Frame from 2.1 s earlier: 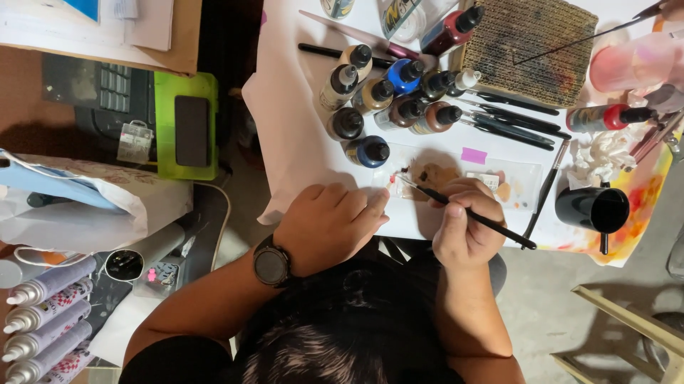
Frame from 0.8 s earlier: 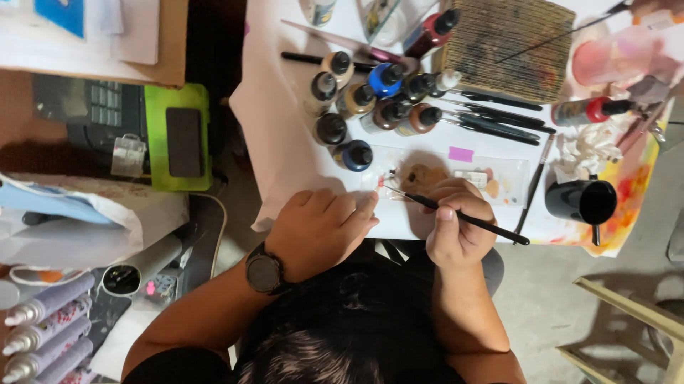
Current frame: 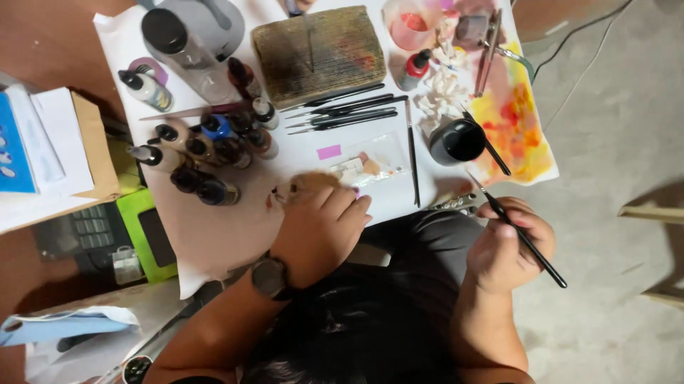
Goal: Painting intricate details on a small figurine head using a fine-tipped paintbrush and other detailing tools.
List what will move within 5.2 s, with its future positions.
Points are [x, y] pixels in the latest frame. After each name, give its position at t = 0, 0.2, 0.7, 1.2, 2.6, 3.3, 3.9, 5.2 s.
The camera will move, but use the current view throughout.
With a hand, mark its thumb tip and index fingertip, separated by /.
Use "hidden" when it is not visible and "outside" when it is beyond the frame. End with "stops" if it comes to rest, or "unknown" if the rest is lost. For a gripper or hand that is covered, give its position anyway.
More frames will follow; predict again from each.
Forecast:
black fine-tipped paintbrush: [517, 230] [521, 237] [502, 216] [498, 211] [496, 221] [501, 230] [524, 215] [494, 216]
left hand: [365, 210]/[367, 201] [389, 197]/[387, 188] [409, 214]/[402, 217] [397, 222]/[396, 216] [398, 222]/[399, 216] [398, 222]/[399, 217] [397, 222]/[399, 217] [396, 228]/[394, 219]
right hand: [505, 224]/[512, 219] [499, 224]/[507, 220] [478, 197]/[470, 198] [478, 195]/[471, 199] [473, 205]/[473, 200] [478, 212]/[476, 213] [506, 203]/[491, 207] [486, 215]/[481, 208]

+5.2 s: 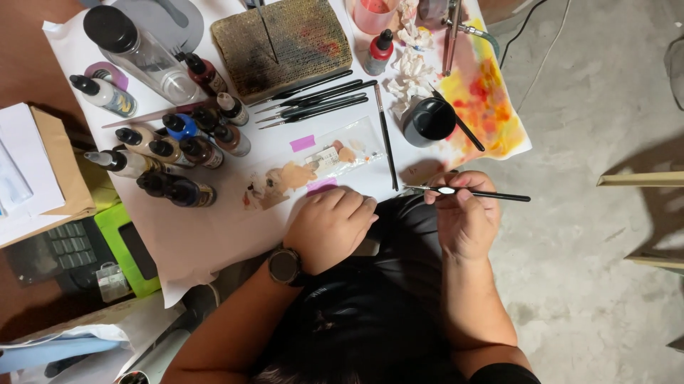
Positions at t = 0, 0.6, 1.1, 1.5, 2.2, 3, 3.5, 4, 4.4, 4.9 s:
black fine-tipped paintbrush: [468, 193] [457, 202] [471, 205] [480, 209] [493, 218] [475, 234] [469, 235] [419, 256] [335, 250] [332, 255]
beige paint bottle with black cap: [137, 139] [137, 139] [137, 139] [137, 139] [137, 139] hidden hidden [175, 177] [295, 263] [305, 268]
left hand: [373, 213]/[370, 205] [382, 211]/[383, 194] [381, 209]/[378, 208] [314, 147]/[327, 145] [251, 226]/[279, 219] [93, 120]/[93, 139] [113, 119]/[115, 126] [144, 177]/[200, 198] [257, 290]/[259, 269] [276, 288]/[259, 277]
right hand: [461, 193]/[456, 187] [449, 202]/[444, 197] [460, 205]/[451, 199] [471, 210]/[463, 199] [474, 215]/[472, 205] [457, 230]/[455, 217] [450, 232]/[449, 220] [393, 256]/[392, 219] [310, 270]/[302, 228] [299, 282]/[294, 238]

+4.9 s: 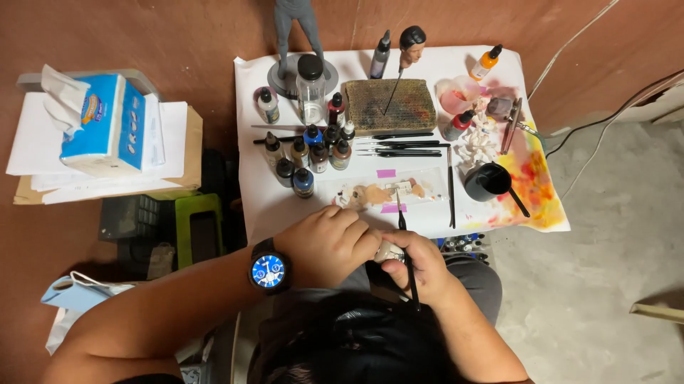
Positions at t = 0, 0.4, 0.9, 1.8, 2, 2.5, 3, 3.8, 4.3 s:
black fine-tipped paintbrush: [407, 251] [424, 247] [427, 248] [462, 253] [449, 254] [433, 269] [406, 261] [380, 245] [379, 249]
beige paint bottle with black cap: [388, 252] [399, 248] [402, 247] [436, 240] [413, 252] [395, 284] [375, 274] [346, 259] [346, 254]
left hand: [376, 248]/[357, 244] [396, 250]/[377, 239] [395, 247]/[379, 248] [462, 256]/[448, 221] [413, 250]/[407, 229] [407, 283]/[411, 273] [409, 279]/[376, 270] [358, 275]/[351, 248] [354, 268]/[346, 248]
right hand: [377, 265]/[377, 233] [409, 242]/[391, 230] [401, 262]/[414, 236] [451, 252]/[443, 237] [432, 244]/[441, 252] [416, 263]/[432, 275] [384, 266]/[400, 265] [360, 262]/[358, 250] [357, 254]/[367, 255]

